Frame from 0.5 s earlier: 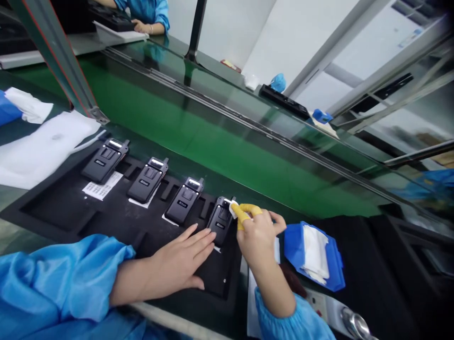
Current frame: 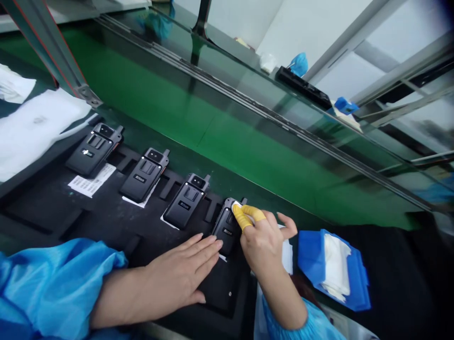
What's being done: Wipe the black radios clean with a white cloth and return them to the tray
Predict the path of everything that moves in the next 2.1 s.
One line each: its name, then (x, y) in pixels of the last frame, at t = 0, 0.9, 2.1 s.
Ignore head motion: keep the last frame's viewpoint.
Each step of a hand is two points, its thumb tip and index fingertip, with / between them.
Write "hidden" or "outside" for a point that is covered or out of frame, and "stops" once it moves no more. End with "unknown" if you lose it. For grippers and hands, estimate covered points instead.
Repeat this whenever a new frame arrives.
small white cloth: (236, 206) (247, 204) (249, 208)
left hand: (206, 299)/(218, 256) (201, 290)/(219, 257) (198, 285)/(222, 258)
right hand: (252, 224)/(241, 229) (260, 226)/(249, 231) (265, 228)/(253, 228)

